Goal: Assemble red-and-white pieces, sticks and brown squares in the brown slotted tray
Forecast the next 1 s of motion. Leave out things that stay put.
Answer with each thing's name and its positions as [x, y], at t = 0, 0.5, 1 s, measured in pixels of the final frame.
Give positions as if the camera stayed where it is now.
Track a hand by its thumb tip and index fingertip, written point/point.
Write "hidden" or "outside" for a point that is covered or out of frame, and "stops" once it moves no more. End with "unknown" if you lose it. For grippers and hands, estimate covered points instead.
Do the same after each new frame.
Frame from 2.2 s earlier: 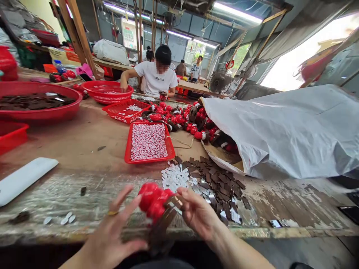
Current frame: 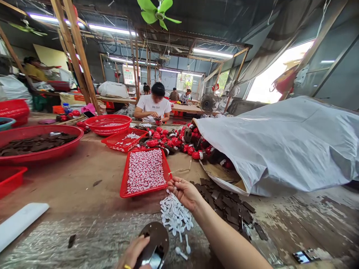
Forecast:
red toy figure with brown slotted base: hidden [150, 262] outside
bunch of red-and-white pieces: [175, 188] [173, 196] hidden
right hand: [172, 185]/[174, 179] [172, 196]/[172, 190] [147, 260]/[133, 250]

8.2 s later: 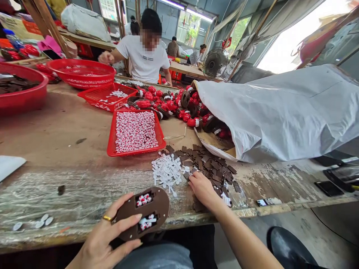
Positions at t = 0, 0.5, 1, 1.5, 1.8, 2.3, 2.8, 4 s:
brown square cover: [188, 176] [186, 187] [151, 219] [147, 219] [148, 218] [152, 218] [144, 219] [148, 223]
brown square cover: hidden hidden hidden hidden hidden hidden [183, 191] [145, 201]
left hand: [133, 233]/[138, 217] [133, 232]/[138, 216] [135, 229]/[130, 217] [130, 230]/[140, 221] [131, 229]/[139, 219] [133, 230]/[144, 221] [129, 231]/[137, 221] [136, 231]/[145, 219]
right hand: [191, 182]/[190, 183] [189, 190]/[186, 188] [159, 226]/[151, 222] [167, 220]/[161, 200] [199, 188]/[194, 185] [163, 210]/[167, 183] [187, 197]/[180, 191] [151, 213]/[143, 204]

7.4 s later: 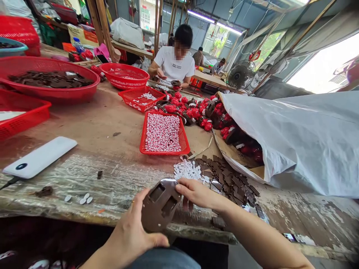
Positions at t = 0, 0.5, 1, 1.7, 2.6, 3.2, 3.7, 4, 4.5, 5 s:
red toy figure with brown slotted base: [160, 205] [162, 205] [161, 211] [161, 212] [162, 210] [158, 208] [160, 209] [159, 208] [154, 211] [165, 213]
bunch of red-and-white pieces: hidden hidden [172, 138] hidden [163, 197] [160, 195] [161, 195] [160, 194] [161, 195] [165, 200]
bunch of red-and-white pieces: hidden hidden hidden hidden hidden [171, 143] [181, 168] [180, 167] [174, 191] [166, 223]
left hand: [160, 231]/[149, 190] [154, 219]/[160, 199] [151, 224]/[158, 206] [154, 222]/[149, 196] [151, 224]/[146, 197] [150, 222]/[144, 195] [151, 221]/[145, 195] [151, 221]/[145, 196] [152, 222]/[145, 194] [154, 227]/[148, 197]
right hand: [175, 182]/[174, 190] [164, 157]/[163, 155] [169, 132]/[168, 132] [164, 205]/[159, 202] [166, 148]/[166, 144] [167, 147]/[166, 147] [170, 161]/[168, 163] [179, 153]/[172, 159] [159, 242]/[146, 217] [193, 202]/[191, 201]

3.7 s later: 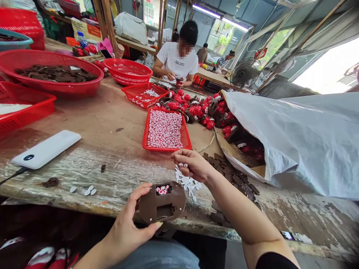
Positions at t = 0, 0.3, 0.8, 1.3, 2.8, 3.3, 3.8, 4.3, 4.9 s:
red toy figure with brown slotted base: [162, 203] [161, 202] [154, 205] [164, 208] [164, 207] [165, 208] stops
bunch of red-and-white pieces: [163, 190] [162, 189] [162, 190] [167, 194] [167, 194] [167, 195] [168, 196] [169, 195] hidden
bunch of red-and-white pieces: [183, 164] [181, 163] [175, 186] [167, 217] [168, 218] stops
small white plastic stick: hidden hidden hidden [191, 191] [169, 216] stops
brown square cover: hidden hidden hidden hidden [215, 182] [214, 184] [190, 195] [188, 197] [168, 196]
left hand: [153, 215]/[147, 190] [152, 214]/[147, 190] [153, 215]/[147, 188] [155, 220]/[150, 191] [157, 219]/[153, 192] [156, 219]/[153, 193] [158, 221]/[155, 195] [159, 220]/[158, 196] [157, 220]/[158, 200]
right hand: [172, 157]/[170, 160] [181, 150]/[174, 155] [161, 234]/[149, 210] [194, 198]/[191, 197] [218, 185]/[216, 183] [215, 188]/[213, 181] [194, 195]/[193, 193] [192, 207]/[187, 198] [174, 203]/[168, 198]

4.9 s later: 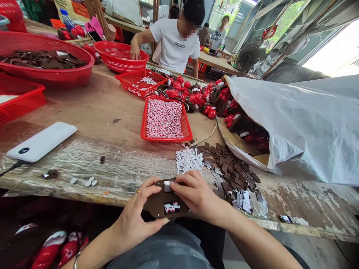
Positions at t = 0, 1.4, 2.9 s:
brown square cover: hidden [210, 163] [180, 204]
right hand: [176, 192]/[170, 188] [204, 168]/[200, 163] [187, 211]/[179, 204]

